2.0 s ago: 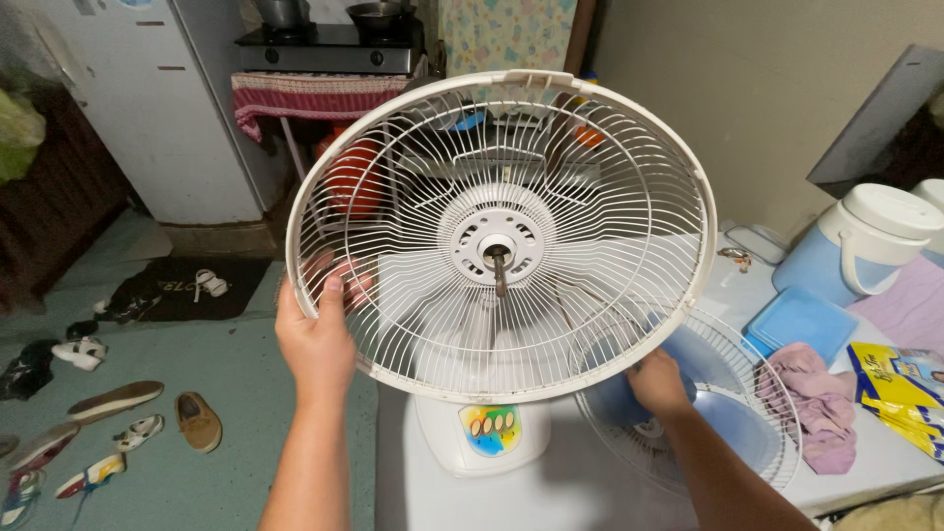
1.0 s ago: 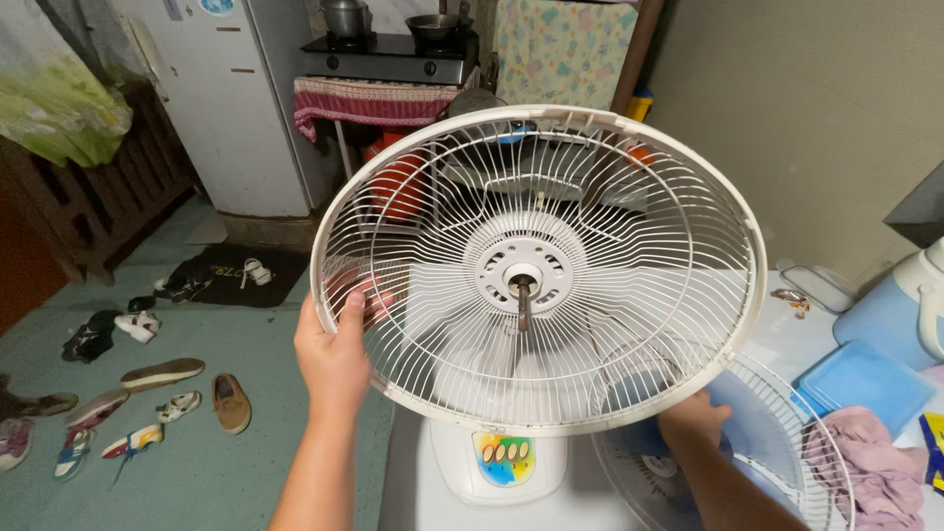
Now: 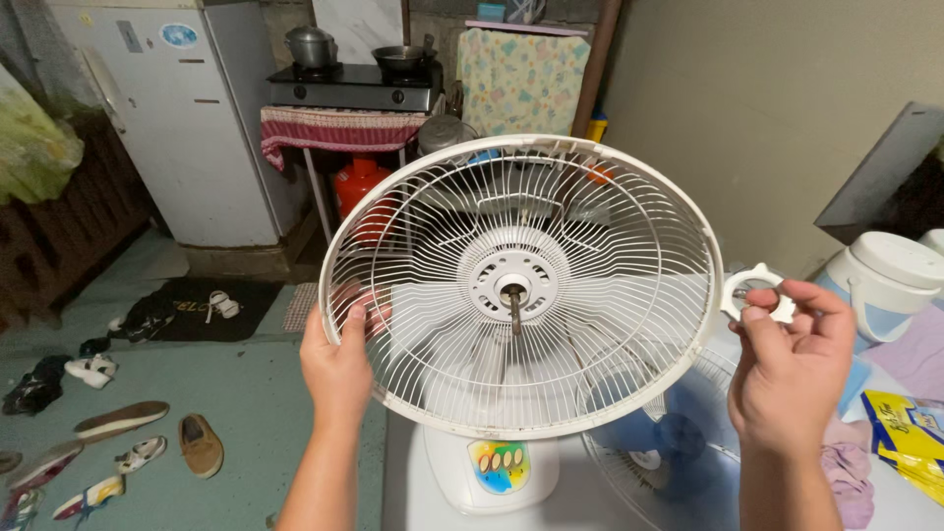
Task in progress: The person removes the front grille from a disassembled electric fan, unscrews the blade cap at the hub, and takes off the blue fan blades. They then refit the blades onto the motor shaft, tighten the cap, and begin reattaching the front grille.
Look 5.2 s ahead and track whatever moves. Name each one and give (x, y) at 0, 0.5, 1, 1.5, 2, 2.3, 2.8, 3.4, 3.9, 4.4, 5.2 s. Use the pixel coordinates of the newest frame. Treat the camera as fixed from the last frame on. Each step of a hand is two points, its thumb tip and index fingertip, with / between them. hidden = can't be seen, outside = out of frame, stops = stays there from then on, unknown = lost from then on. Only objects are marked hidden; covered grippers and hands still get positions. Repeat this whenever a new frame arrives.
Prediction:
white fan with rear wire grille: (515, 282) (508, 284) (517, 282) (549, 283) (555, 285) stops
white plastic locking ring nut: (755, 294) (685, 318) (572, 352) (546, 333) (554, 307) (556, 299) stops
left hand: (356, 307)/(352, 288) (352, 308)/(349, 289) (360, 303)/(357, 281) (388, 305)/(386, 284) stops
right hand: (755, 309)/(795, 287) (659, 354)/(706, 286) (561, 402)/(582, 322) (534, 360)/(564, 312) (539, 325)/(563, 282) (538, 321)/(570, 279) (552, 321)/(567, 278) (541, 353)/(586, 312) (585, 323)/(582, 268) (578, 325)/(560, 267) (569, 325)/(562, 271)

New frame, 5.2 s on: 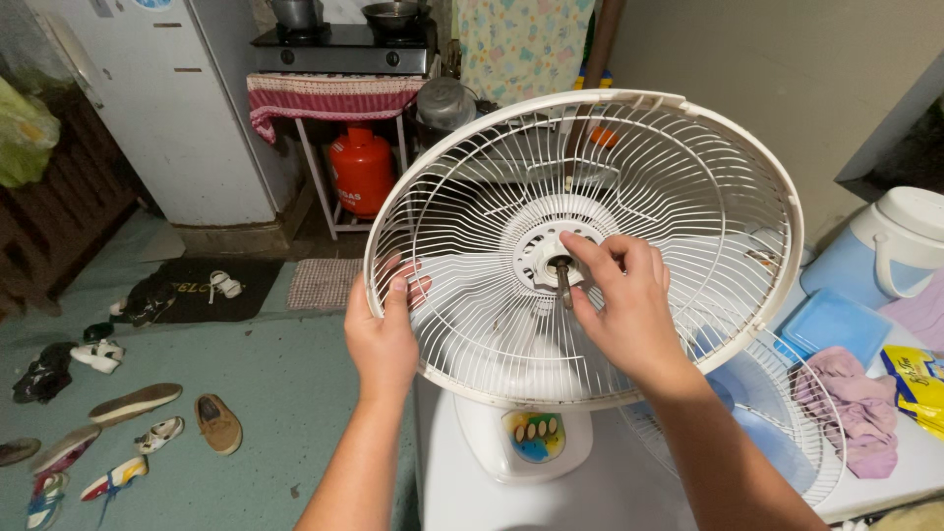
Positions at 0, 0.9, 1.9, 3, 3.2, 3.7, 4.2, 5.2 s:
right hand: (575, 292)/(568, 239) (561, 323)/(591, 271) (552, 320)/(586, 286) (579, 313)/(603, 264) (580, 314)/(597, 264) (584, 304)/(604, 264) (574, 309)/(598, 256) (601, 293)/(590, 244)

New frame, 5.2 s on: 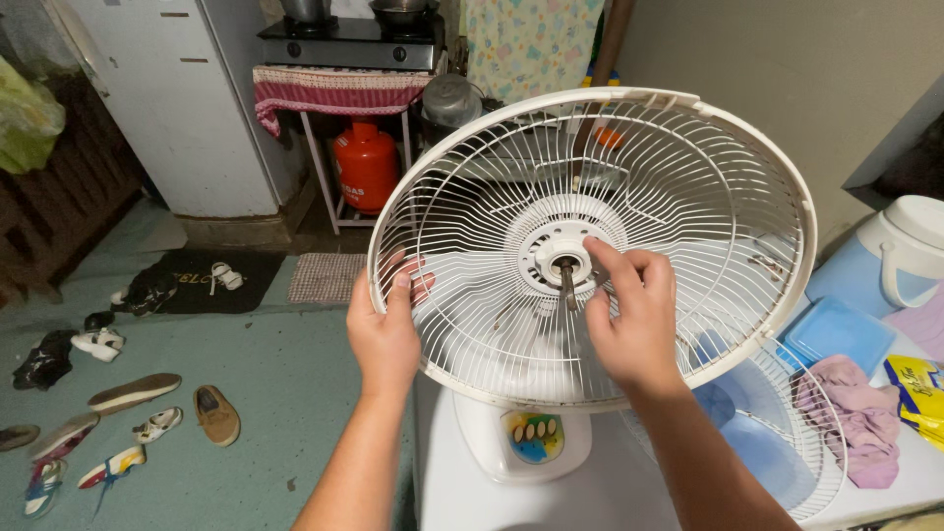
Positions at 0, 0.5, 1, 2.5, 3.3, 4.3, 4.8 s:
right hand: (602, 294)/(593, 245) (573, 328)/(588, 282) (586, 311)/(589, 277) (562, 336)/(588, 283) (553, 283)/(565, 238) (569, 299)/(577, 245) (575, 293)/(542, 253)

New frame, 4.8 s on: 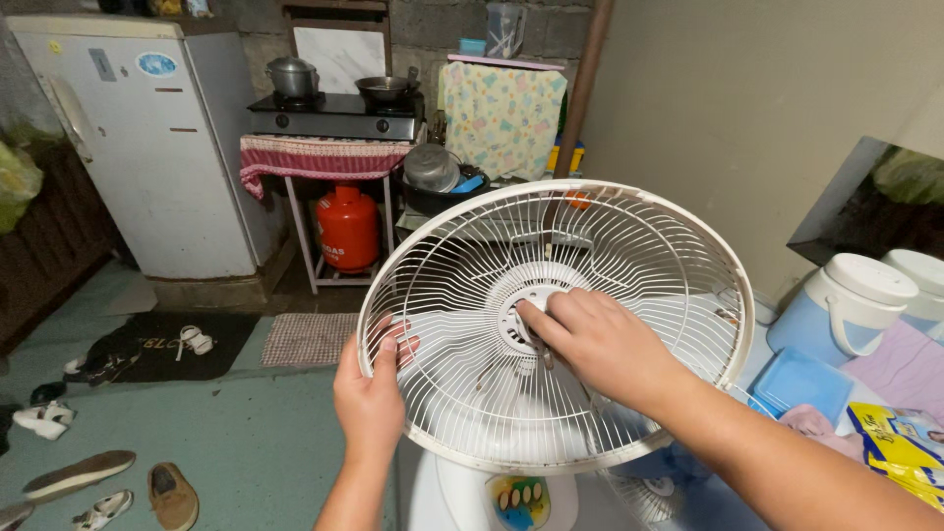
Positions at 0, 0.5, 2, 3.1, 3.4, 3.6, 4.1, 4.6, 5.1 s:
white fan with rear wire grille: (544, 314) (544, 318) (559, 324) (579, 325) (574, 326) (571, 324) (568, 321) (569, 308) (571, 306)
white plastic locking ring nut: (538, 310) (538, 325) (545, 327) (574, 333) (567, 323) (557, 322) (552, 316) (558, 302) (558, 306)
left hand: (388, 340)/(388, 320) (388, 345)/(387, 324) (401, 347)/(400, 327) (417, 347)/(415, 326) (416, 347)/(415, 328) (417, 344)/(415, 325) (416, 337)/(417, 317) (421, 324)/(423, 304) (425, 325)/(425, 304)
right hand: (556, 348)/(522, 309) (532, 350)/(543, 303) (530, 348)/(556, 330) (560, 362)/(591, 312) (577, 370)/(550, 321) (587, 358)/(531, 332) (582, 348)/(544, 321) (573, 336)/(547, 303) (555, 334)/(553, 311)

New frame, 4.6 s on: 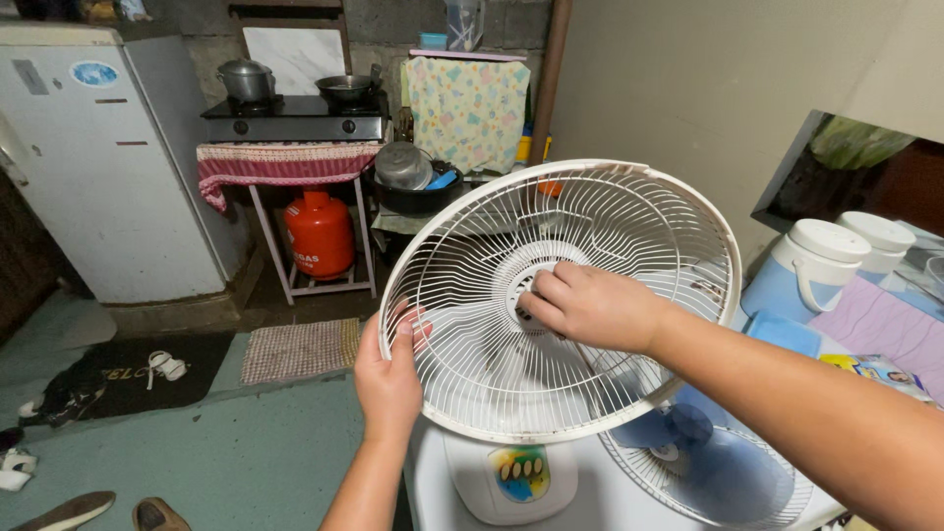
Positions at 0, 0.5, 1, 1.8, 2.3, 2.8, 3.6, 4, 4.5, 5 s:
white fan with rear wire grille: (549, 295) (551, 293) (543, 295) (549, 285) (543, 281) (544, 283) (542, 281) (550, 281) (546, 282) (533, 281)
right hand: (556, 322)/(528, 292) (539, 321)/(535, 299) (565, 328)/(525, 299) (548, 316)/(542, 287) (530, 311)/(547, 281) (542, 317)/(546, 280) (534, 309)/(556, 289) (533, 304)/(560, 278) (529, 305)/(555, 273) (530, 316)/(536, 273)

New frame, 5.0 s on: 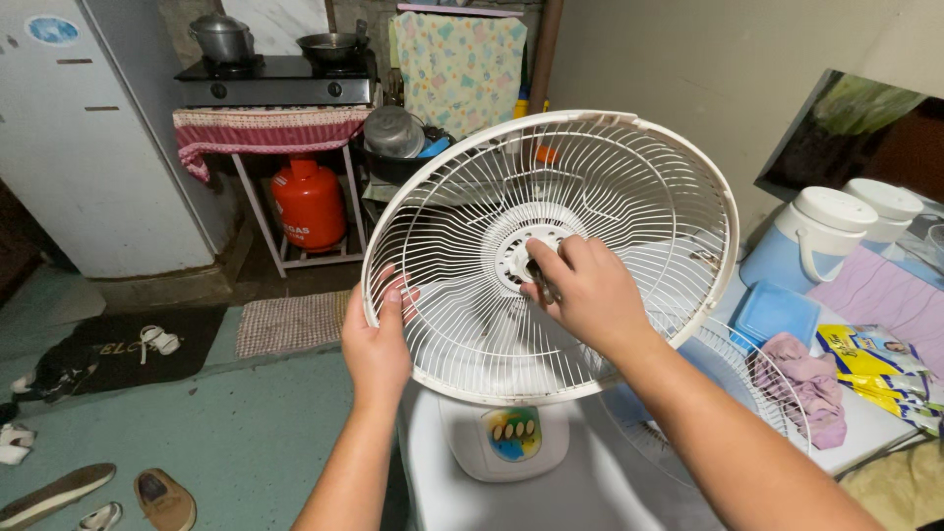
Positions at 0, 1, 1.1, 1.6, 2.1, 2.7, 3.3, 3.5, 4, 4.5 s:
white fan with rear wire grille: (537, 255) (537, 246) (537, 246) (532, 250) (502, 254) stops
white plastic locking ring nut: (531, 261) (529, 253) (530, 253) (474, 263) stops
blue fan blades: (690, 382) (690, 382) (690, 382) (690, 382) (690, 382) (660, 396) (642, 396) (641, 396) (662, 391) (711, 372)
left hand: (393, 291)/(389, 269) (397, 285)/(398, 264) (397, 284)/(397, 265) (388, 304)/(379, 281) (459, 408)/(455, 409) (529, 428)/(526, 422) (580, 463)/(570, 435) (584, 467)/(573, 440) (583, 475)/(578, 448) (550, 403)/(552, 388)
right hand: (526, 287)/(532, 244) (513, 264)/(543, 244) (512, 265)/(541, 243) (567, 328)/(581, 292) (640, 364)/(652, 354) (649, 397)/(663, 373) (613, 419)/(641, 369) (612, 417)/(636, 368) (636, 414)/(663, 383) (690, 392)/(719, 369)

